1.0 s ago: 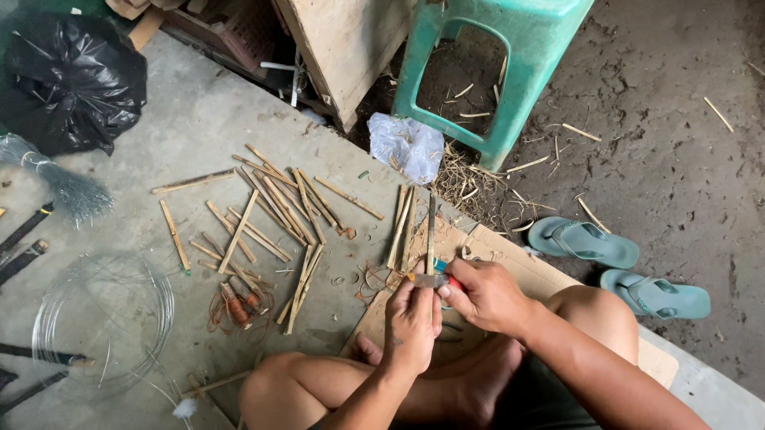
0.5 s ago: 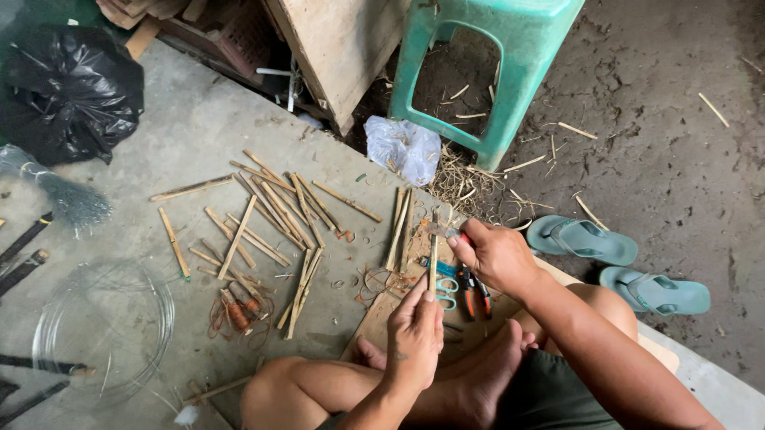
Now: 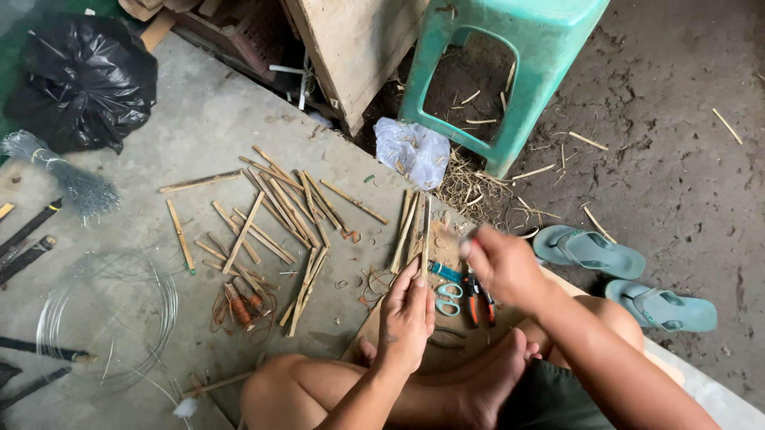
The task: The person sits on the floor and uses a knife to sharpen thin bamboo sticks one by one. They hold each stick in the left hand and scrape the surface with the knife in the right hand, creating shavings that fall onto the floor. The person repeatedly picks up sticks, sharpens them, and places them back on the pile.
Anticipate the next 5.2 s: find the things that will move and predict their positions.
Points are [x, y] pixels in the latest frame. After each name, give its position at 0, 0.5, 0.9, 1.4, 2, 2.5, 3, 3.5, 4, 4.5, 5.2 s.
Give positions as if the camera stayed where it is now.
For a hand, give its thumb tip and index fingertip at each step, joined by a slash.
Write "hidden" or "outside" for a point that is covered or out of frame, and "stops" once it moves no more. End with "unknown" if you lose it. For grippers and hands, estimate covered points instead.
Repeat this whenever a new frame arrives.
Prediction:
thin bamboo stick: [424, 256] [437, 265] [420, 256] [432, 265] [421, 253] [430, 269] [429, 264] [433, 287] [397, 226] [405, 218] [429, 242]
red-handled utility knife: [467, 245] [494, 188] [445, 282] [458, 251] [447, 277] [480, 208] [450, 267] [500, 250] [471, 266] [469, 255] [444, 258]
left hand: [421, 280]/[426, 260] [432, 298]/[439, 277] [416, 280]/[429, 267] [424, 293]/[436, 269] [415, 280]/[423, 260] [420, 297]/[437, 273] [417, 283]/[432, 271] [405, 292]/[412, 289] [393, 257]/[347, 232] [409, 262]/[414, 244] [428, 280]/[442, 273]
right hand: [462, 247]/[479, 251] [481, 203]/[497, 214] [440, 291]/[459, 286] [453, 254]/[469, 254] [441, 285]/[458, 279] [477, 209]/[488, 222] [448, 267]/[466, 266] [483, 279]/[478, 276] [449, 261]/[446, 264] [461, 262]/[465, 253] [437, 269]/[460, 263]

